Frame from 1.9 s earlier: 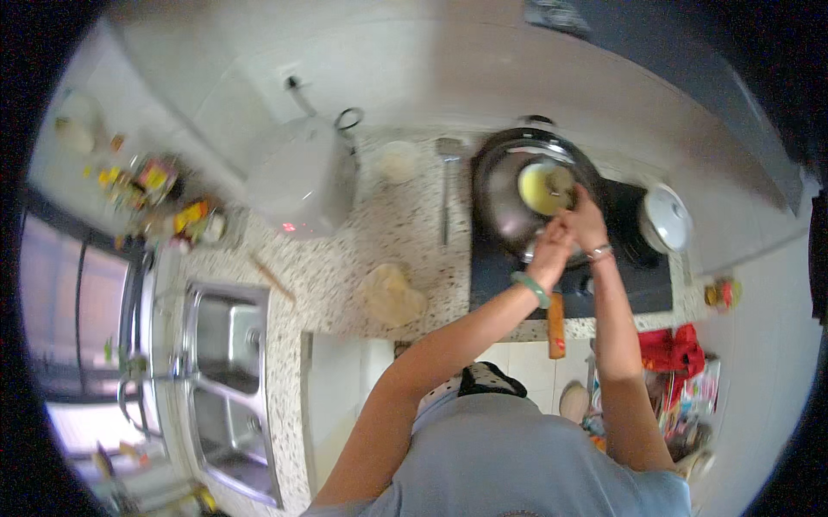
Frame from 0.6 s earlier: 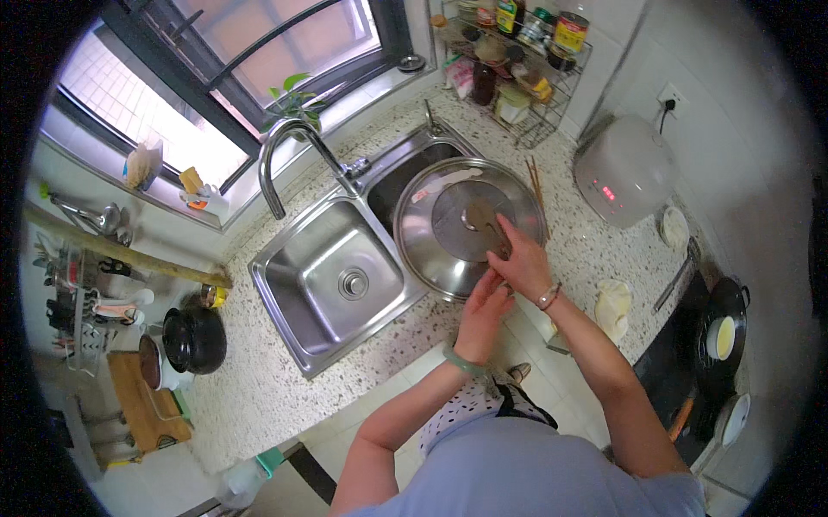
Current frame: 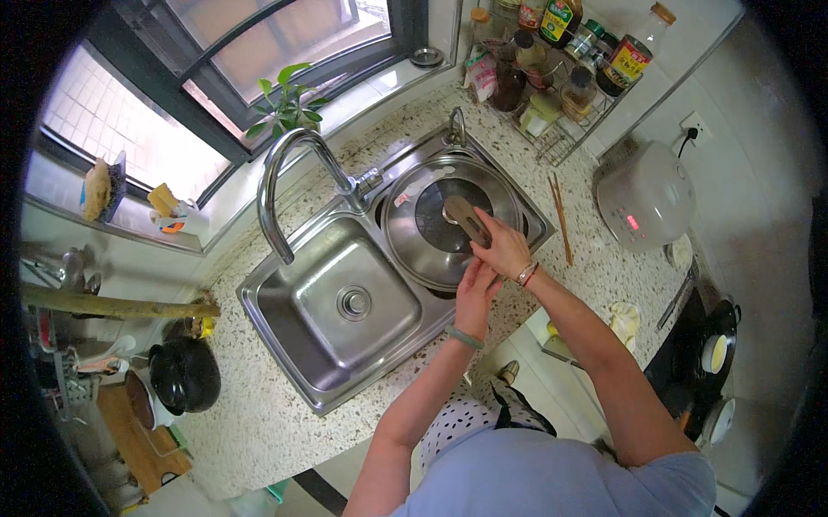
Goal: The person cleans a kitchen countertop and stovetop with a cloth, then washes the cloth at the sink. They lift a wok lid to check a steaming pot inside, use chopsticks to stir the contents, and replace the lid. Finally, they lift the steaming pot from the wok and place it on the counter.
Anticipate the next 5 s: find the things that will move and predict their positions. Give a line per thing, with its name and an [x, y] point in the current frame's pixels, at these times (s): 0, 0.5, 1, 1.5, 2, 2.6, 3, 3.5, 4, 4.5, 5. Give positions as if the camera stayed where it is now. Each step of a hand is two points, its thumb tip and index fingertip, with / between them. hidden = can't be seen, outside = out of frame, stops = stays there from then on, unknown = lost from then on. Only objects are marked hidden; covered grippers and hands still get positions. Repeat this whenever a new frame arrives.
pale yellow cloth: [624, 326] [624, 326] [624, 326] [621, 328] [669, 417] [689, 446] [714, 412] [686, 361] [679, 351] stops
left hand: [487, 267]/[483, 255] [482, 268]/[479, 258] [503, 315]/[503, 316] [600, 350]/[602, 341] [631, 413]/[639, 397] [670, 428]/[677, 419] [711, 381]/[709, 381] [682, 330]/[680, 327] [685, 313]/[688, 302] [687, 317]/[692, 305] [691, 315]/[688, 314]
right hand: [475, 244]/[478, 207] [471, 246]/[475, 211] [599, 290]/[604, 281] [614, 351]/[616, 350] [709, 426]/[711, 421] [713, 458]/[711, 454] [721, 431]/[724, 424] [707, 373]/[705, 376] [709, 353]/[704, 354] stops

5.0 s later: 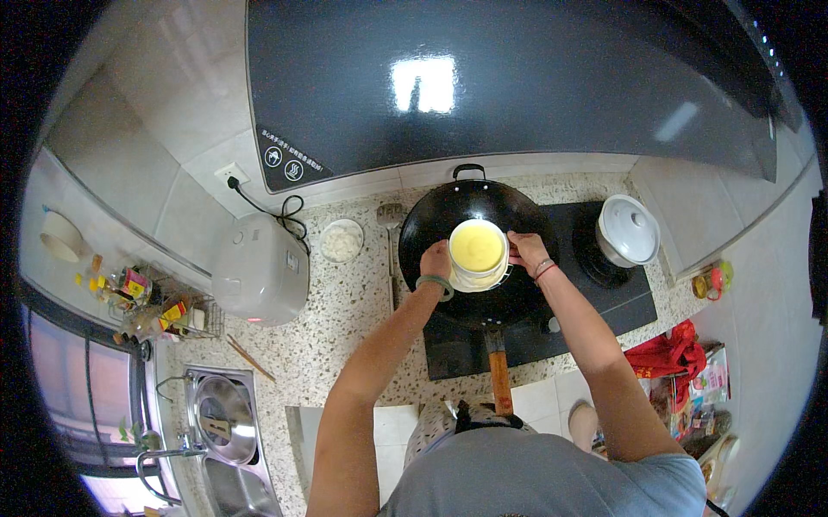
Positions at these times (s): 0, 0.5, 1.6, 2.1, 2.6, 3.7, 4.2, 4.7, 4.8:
pale yellow cloth: [476, 280] [485, 279] [485, 283] [421, 289] [352, 364] [347, 358] [359, 361] [347, 369] [348, 363]
white bowl of steamed egg custard: [477, 248] [485, 247] [484, 246] [420, 241] [357, 329] [368, 331] [377, 331] stops
left hand: [446, 241]/[449, 240] [451, 228]/[455, 237] [452, 222]/[460, 231] [387, 227]/[398, 232] [328, 325]/[331, 319] [328, 330]/[337, 324] [337, 347]/[340, 345] [312, 365]/[315, 363] [316, 352]/[318, 350]
right hand: [512, 231]/[508, 239] [511, 221]/[502, 239] [514, 212]/[500, 235] [447, 204]/[437, 227] [372, 299]/[369, 312] [384, 309]/[385, 313] [400, 331]/[401, 332] [425, 354]/[417, 358] [423, 345]/[416, 348]

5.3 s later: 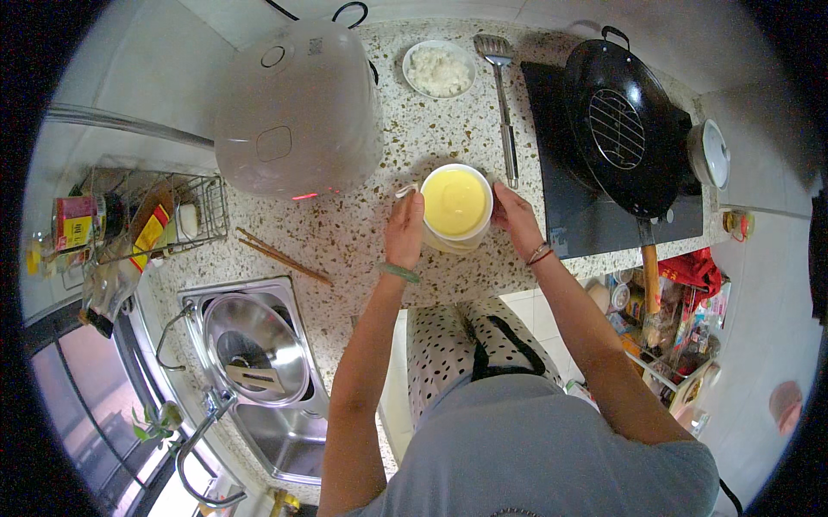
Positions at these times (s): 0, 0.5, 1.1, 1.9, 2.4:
pale yellow cloth: [454, 246] [451, 252] [451, 298] [394, 470] [385, 503]
white bowl of steamed egg custard: [455, 203] [451, 207] [432, 246] [362, 464] [365, 496]
left hand: [419, 198]/[412, 190] [409, 203]/[408, 196] [381, 273]/[385, 251] [366, 487]/[358, 474] [368, 514]/[365, 502]
right hand: [500, 184]/[487, 189] [496, 185]/[477, 188] [484, 218]/[461, 216] [348, 473]/[351, 460] [346, 501]/[352, 490]

